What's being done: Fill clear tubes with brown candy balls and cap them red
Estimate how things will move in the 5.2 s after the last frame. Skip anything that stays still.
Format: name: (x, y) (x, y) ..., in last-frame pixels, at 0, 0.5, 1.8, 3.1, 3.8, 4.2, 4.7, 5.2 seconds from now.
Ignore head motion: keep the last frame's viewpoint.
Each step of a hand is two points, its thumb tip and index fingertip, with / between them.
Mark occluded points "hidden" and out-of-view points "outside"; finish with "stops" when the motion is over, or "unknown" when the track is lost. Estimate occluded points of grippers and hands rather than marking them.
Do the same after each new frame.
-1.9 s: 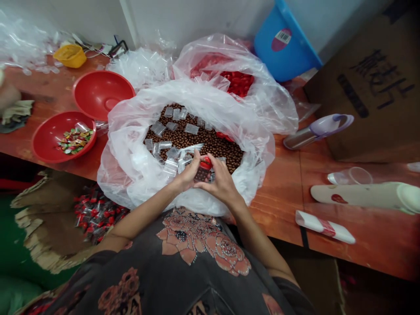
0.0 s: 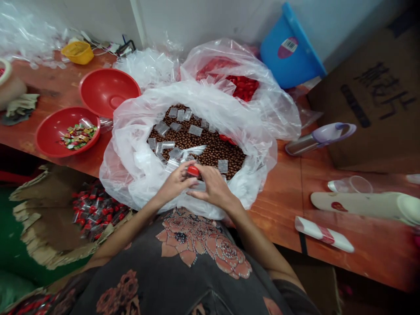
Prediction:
clear candy tube: hidden hidden (221, 157) (232, 159) (216, 162) (213, 164) (216, 165) (215, 167)
red cap: hidden hidden (243, 146) (257, 158) (226, 157) (222, 158) (226, 159) (219, 159)
left hand: (195, 177)/(193, 160) (99, 157)/(92, 149) (227, 161)/(224, 157) (233, 167)/(230, 160) (218, 167)/(221, 160) (217, 170)/(219, 161) (215, 171)/(218, 163) (216, 172)/(217, 165)
right hand: (190, 191)/(193, 165) (228, 162)/(227, 158) (242, 148)/(245, 138) (259, 158)/(255, 153) (226, 163)/(225, 151) (219, 168)/(221, 151) (228, 165)/(225, 151) (212, 176)/(219, 154)

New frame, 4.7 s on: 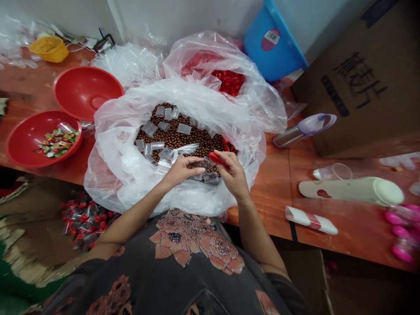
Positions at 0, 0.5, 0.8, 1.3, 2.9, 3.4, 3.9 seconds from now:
clear candy tube: (206, 164) (206, 166) (203, 168) (196, 173) hidden hidden hidden
red cap: (215, 157) (209, 158) (205, 159) (198, 163) hidden hidden hidden
left hand: (206, 171)/(208, 162) (206, 172)/(207, 164) (204, 157)/(207, 162) (196, 153)/(205, 155) unknown
right hand: (218, 163)/(214, 150) (203, 175)/(208, 153) (198, 177)/(205, 154) (202, 176)/(208, 157) (213, 167)/(209, 163) (217, 163)/(214, 162) (204, 158)/(201, 155)

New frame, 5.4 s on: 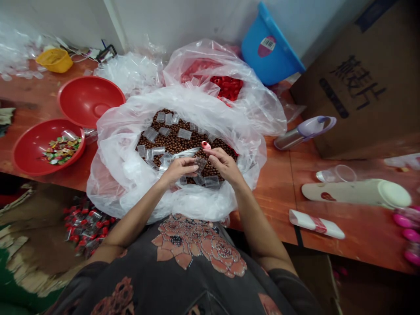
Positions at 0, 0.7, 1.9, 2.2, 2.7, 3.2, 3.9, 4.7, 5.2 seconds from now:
clear candy tube: (200, 164) (197, 168) (198, 173) (198, 173) (203, 174) (201, 179) (196, 176) stops
red cap: (205, 145) (207, 161) (206, 169) (207, 169) (206, 166) (203, 171) (197, 165) (200, 165) hidden
red-capped clear candy tube: hidden hidden hidden hidden hidden hidden (210, 177) (212, 172) (204, 164)
left hand: (199, 167)/(202, 162) (201, 170)/(203, 164) (200, 176)/(204, 170) (202, 176)/(205, 170) (204, 174)/(205, 168) (199, 162)/(210, 166) (190, 157)/(208, 160) (195, 154)/(210, 157) (195, 151)/(210, 165)
right hand: (209, 156)/(203, 152) (212, 165)/(209, 156) (204, 179)/(202, 161) (205, 177)/(203, 160) (197, 181)/(204, 159) (196, 187)/(200, 168) (212, 165)/(208, 159) (216, 159)/(216, 157) (202, 166)/(199, 153)

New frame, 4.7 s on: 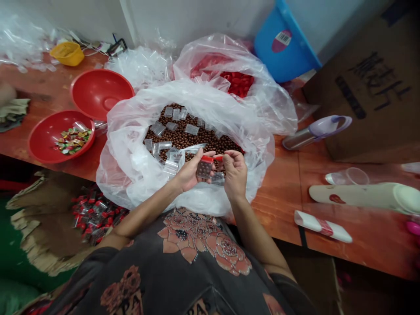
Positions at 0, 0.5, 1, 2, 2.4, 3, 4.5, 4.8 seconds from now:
clear candy tube: (205, 170) (204, 168) (201, 170) (177, 167) (167, 160) hidden hidden hidden
red cap: (207, 159) hidden hidden (178, 156) (168, 150) hidden hidden hidden
red-capped clear candy tube: (219, 166) (211, 158) hidden hidden hidden hidden hidden hidden
left hand: (202, 148)/(217, 151) (203, 145)/(217, 160) (203, 148)/(208, 166) (170, 144)/(194, 145) (161, 140)/(176, 139) unknown
right hand: (224, 154)/(223, 152) (210, 159)/(207, 147) (196, 179)/(201, 155) (205, 166)/(199, 155) (209, 168)/(205, 165) (206, 167)/(205, 168) (255, 108)/(250, 106) (240, 104)/(232, 104)

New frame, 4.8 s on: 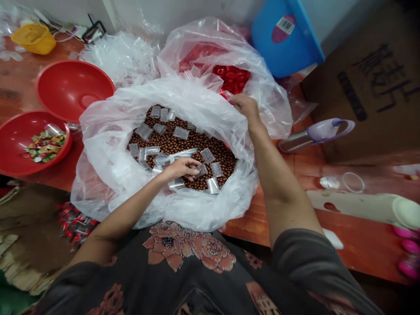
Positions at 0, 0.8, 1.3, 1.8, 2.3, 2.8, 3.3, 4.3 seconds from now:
clear candy tube: (201, 170) (188, 174) (192, 173) (203, 171) (198, 172) (191, 181) stops
red cap: hidden (248, 98) (234, 176) (228, 183) (225, 171) (205, 175) (203, 180) (197, 177)
left hand: (198, 173)/(202, 166) (189, 168)/(190, 167) (191, 175)/(191, 173) (208, 172)/(204, 171) (198, 177)/(200, 171) (191, 187)/(195, 179) stops
right hand: (234, 104)/(226, 104) (250, 86)/(251, 77) (240, 167)/(238, 157) (235, 179)/(239, 180) (228, 177)/(228, 170) (197, 180)/(199, 177) (194, 187)/(194, 177) (195, 188)/(194, 167)

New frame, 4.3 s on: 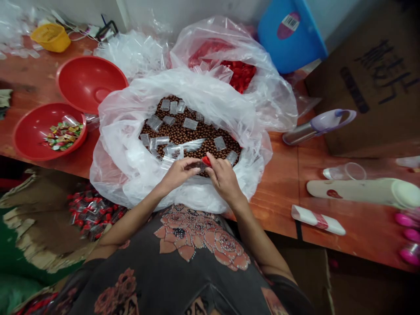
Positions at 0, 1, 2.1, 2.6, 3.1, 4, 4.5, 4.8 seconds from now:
handful of red caps: hidden hidden hidden (229, 60) (229, 38) (220, 145) stops
clear candy tube: hidden hidden hidden hidden (193, 126) (199, 162) (205, 155) (205, 152)
left hand: (200, 170)/(203, 162) (193, 149)/(208, 157) unknown
right hand: (205, 170)/(204, 152) (201, 171)/(204, 153) (243, 81)/(243, 74) (215, 86)/(218, 76) (214, 98)/(214, 87) (215, 179)/(213, 180) (220, 151)/(219, 144) (211, 146)/(213, 142)

